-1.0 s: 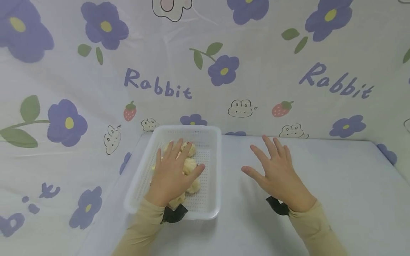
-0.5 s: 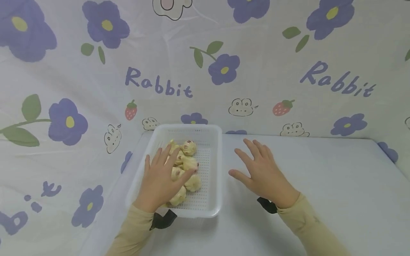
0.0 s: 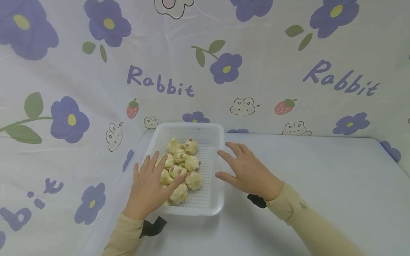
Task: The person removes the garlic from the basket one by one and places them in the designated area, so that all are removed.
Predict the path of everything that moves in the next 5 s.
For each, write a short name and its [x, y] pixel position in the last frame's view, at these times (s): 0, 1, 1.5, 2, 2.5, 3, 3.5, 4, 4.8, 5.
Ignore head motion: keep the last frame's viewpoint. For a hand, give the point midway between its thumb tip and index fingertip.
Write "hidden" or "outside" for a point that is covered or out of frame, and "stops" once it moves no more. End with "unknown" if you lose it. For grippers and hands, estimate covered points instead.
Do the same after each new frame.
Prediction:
garlic bulb: [194, 181] [194, 181] [194, 181] hidden hidden hidden hidden hidden [190, 167] [191, 163]
left hand: [181, 163] [166, 176] [164, 178] [162, 178] unknown
right hand: [221, 160] [201, 160] [192, 161] [190, 165] [191, 171] [193, 172] [194, 175] [194, 176] [194, 170] [196, 165]

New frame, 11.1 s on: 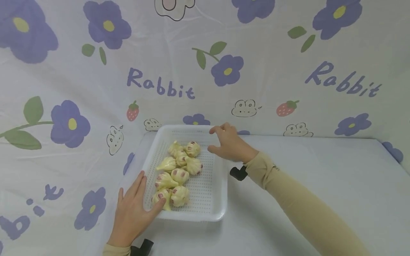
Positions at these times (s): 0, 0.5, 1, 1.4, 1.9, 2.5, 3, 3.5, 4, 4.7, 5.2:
garlic bulb: [194, 166] [194, 166] [194, 166] [194, 166] [189, 164] [189, 164] [189, 164] [189, 164] [190, 163] [191, 154] [198, 147]
right hand: [213, 139] [203, 144] [196, 149] [194, 153] [194, 154] [195, 158] [192, 158] [193, 159] [194, 157] [196, 153] [204, 146]

